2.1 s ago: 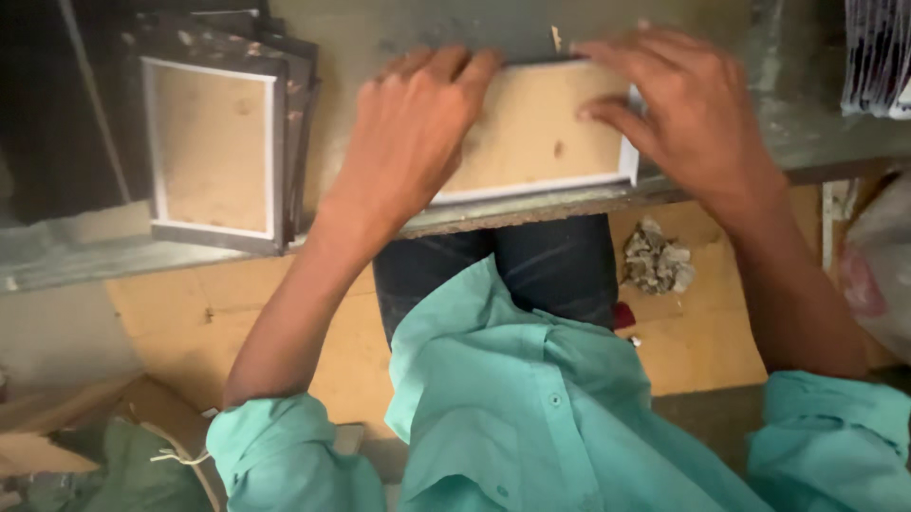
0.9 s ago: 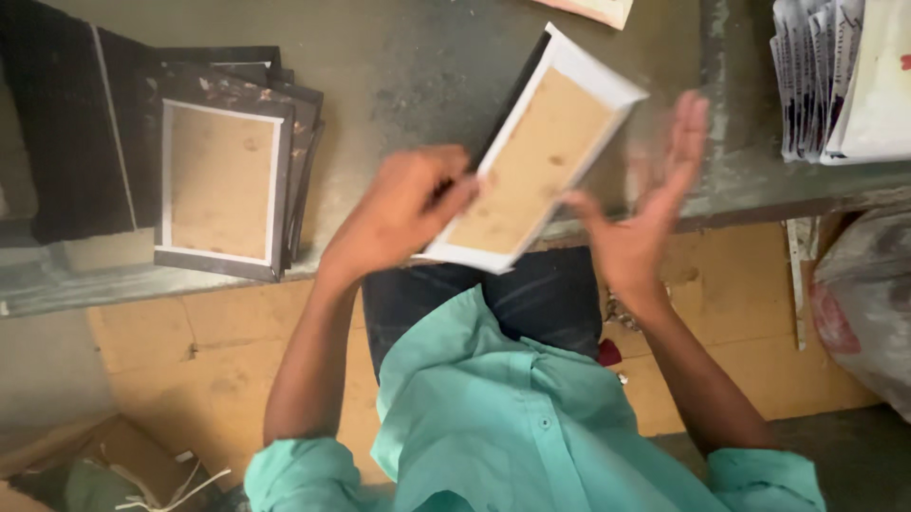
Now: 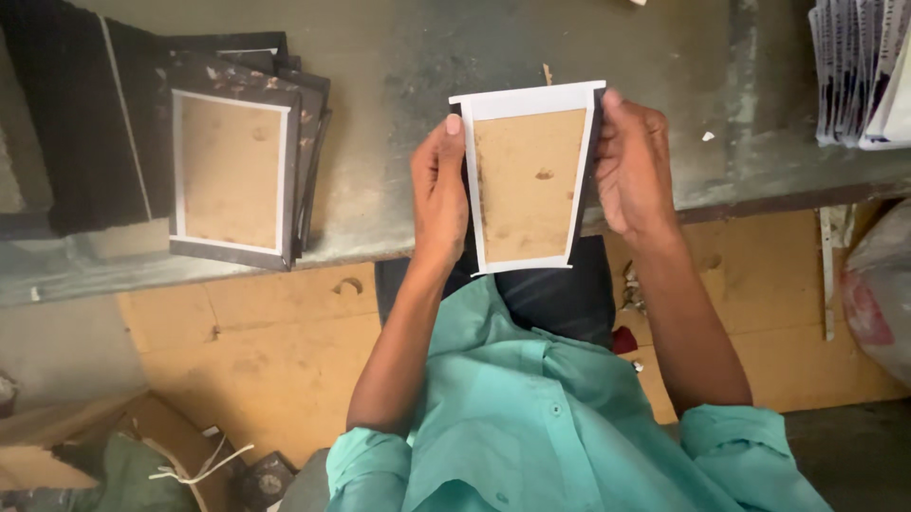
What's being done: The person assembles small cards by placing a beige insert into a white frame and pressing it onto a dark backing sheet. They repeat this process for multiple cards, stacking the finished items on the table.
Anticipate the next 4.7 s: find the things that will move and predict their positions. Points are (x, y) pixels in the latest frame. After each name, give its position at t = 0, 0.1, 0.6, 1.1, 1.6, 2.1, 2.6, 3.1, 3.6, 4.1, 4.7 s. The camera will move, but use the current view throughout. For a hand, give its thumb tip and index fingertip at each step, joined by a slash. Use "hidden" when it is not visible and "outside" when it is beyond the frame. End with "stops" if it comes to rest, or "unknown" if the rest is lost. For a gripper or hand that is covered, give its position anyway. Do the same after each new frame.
beige board wrapped in dark clock-print paper: (527, 181) (529, 183) (521, 192) (513, 195) (492, 218) (494, 216) (495, 223) (492, 200) (593, 171) (509, 197) (513, 207)
left hand: (452, 120)/(488, 142) (454, 120)/(490, 149) (454, 114)/(482, 132) (468, 119)/(475, 117) (473, 189)/(480, 142) (490, 77)/(498, 40) (551, 45)/(553, 24) (561, 51)/(538, 34) (503, 220)/(504, 164) (439, 133)/(476, 147) (461, 148)/(467, 135)
right hand: (615, 96)/(585, 116) (613, 94)/(589, 118) (588, 113)/(583, 126) (562, 121)/(557, 98) (524, 161)/(532, 124) (512, 205)/(507, 156) (504, 204)/(612, 114) (487, 239)/(584, 118) (599, 176)/(620, 123) (576, 129)/(558, 133) (553, 143)/(545, 114)

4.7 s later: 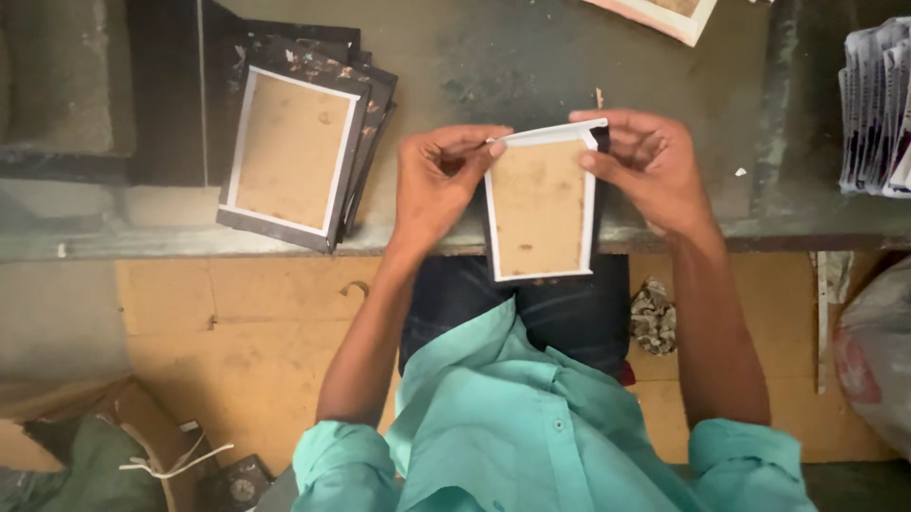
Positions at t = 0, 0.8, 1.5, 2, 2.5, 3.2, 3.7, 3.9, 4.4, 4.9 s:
beige board wrapped in dark clock-print paper: (542, 206) (519, 221) (521, 218) (517, 208) (512, 203) (345, 108) (270, 139) stops
beige board with pale pink border: (655, 14) (655, 14) (655, 14) (655, 14) (655, 14) (655, 14) (655, 14) (655, 14) (655, 14) outside
left hand: (496, 145)/(503, 134) (495, 197)/(500, 86) (511, 202)/(522, 136) (515, 29)/(517, 1) (624, 76)/(678, 26) (345, 209)/(321, 193) (378, 229)/(368, 192) (442, 250)/(440, 217) outside outside
right hand: (583, 151)/(578, 123) (536, 171)/(541, 144) (524, 222)/(526, 126) (525, 210)/(524, 165) (521, 198)/(661, 106) (593, 179)/(713, 121) outside outside (611, 92)/(686, 23) outside

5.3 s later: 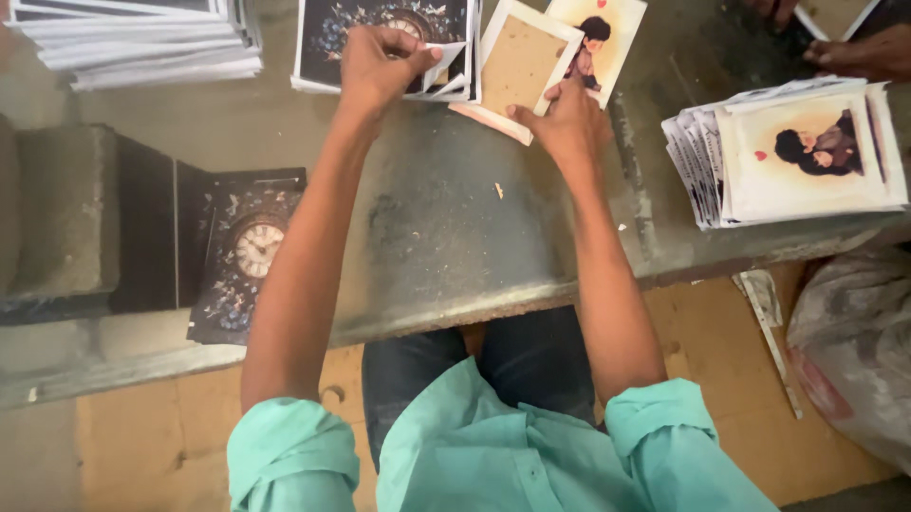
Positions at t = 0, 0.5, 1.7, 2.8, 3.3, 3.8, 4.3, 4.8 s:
beige board wrapped in dark clock-print paper: (387, 28) hidden (460, 264) (474, 238) (477, 262) (457, 256) (473, 251) (478, 284)
beige board with pale pink border: (518, 68) (548, 69) hidden hidden hidden hidden hidden hidden
left hand: (437, 56)/(422, 60) outside (421, 266)/(427, 223) (418, 299)/(426, 262) (432, 265)/(449, 231) (422, 291)/(429, 254) (448, 232)/(422, 250) (417, 242)/(438, 225)
right hand: (507, 115)/(556, 94) (536, 127)/(552, 85) (502, 250)/(481, 219) (517, 279)/(509, 250) (512, 226)/(505, 208) (478, 292)/(480, 230) (475, 316)/(506, 204) (509, 240)/(498, 234)

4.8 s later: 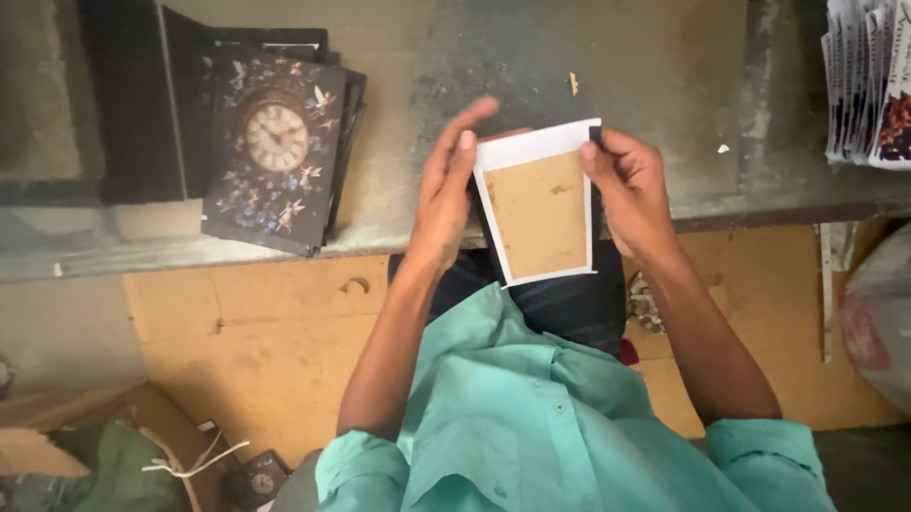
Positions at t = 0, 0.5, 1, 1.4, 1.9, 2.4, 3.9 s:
beige board wrapped in dark clock-print paper: (538, 209) (524, 202) (517, 213) (513, 219) (503, 208) (500, 217) (515, 176)
left hand: (465, 140)/(493, 117) (456, 144)/(487, 165) (463, 143)/(477, 129) (497, 199)/(499, 148) (512, 82)/(525, 32) unknown
right hand: (580, 150)/(565, 138) (582, 138)/(567, 141) (547, 147)/(542, 117) (535, 178)/(539, 128) (511, 221)/(503, 170) (510, 211)/(636, 110) (592, 78)/(576, 86)

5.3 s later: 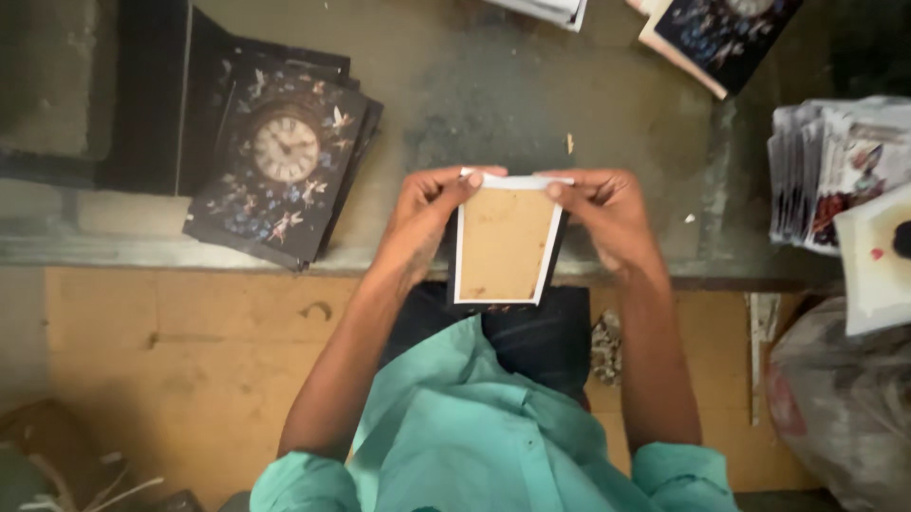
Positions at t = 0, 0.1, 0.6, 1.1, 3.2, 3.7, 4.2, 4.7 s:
beige board wrapped in dark clock-print paper: (505, 242) (506, 241) (522, 234) (522, 235) (481, 262) (486, 235) (434, 159) (275, 160)
left hand: (478, 176)/(502, 177) (486, 178)/(505, 173) (482, 182)/(488, 183) (480, 199)/(486, 177) unknown
right hand: (551, 190)/(542, 183) (554, 187)/(545, 178) (571, 182)/(562, 171) (569, 184)/(562, 164) (498, 274)/(607, 212) (502, 276)/(607, 178) (556, 266)/(662, 208) (579, 233)/(672, 170)

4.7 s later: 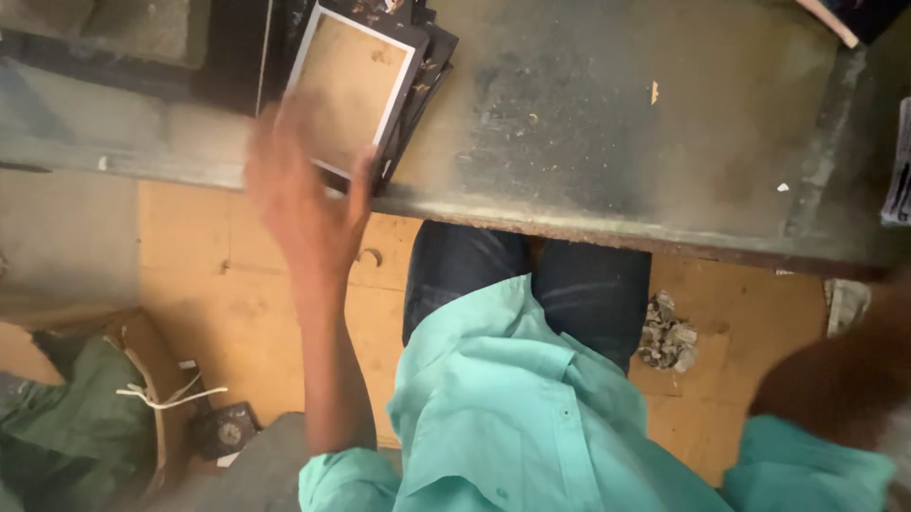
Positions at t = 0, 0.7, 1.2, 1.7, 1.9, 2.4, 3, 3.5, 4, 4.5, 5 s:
beige board wrapped in dark clock-print paper: (349, 88) (336, 66) stops
beige board wrapped in dark clock-print paper: hidden hidden hidden outside outside outside outside outside outside outside (615, 224)
left hand: (362, 143)/(278, 93) (573, 213)/(554, 144) (616, 49)/(597, 15) unknown
right hand: (664, 181)/(794, 110) (596, 240)/(652, 211) (726, 293)/(771, 287) (877, 455)/(868, 420) (811, 389)/(786, 353) (686, 35)/(683, 18) outside outside outside outside (673, 203)/(669, 179)

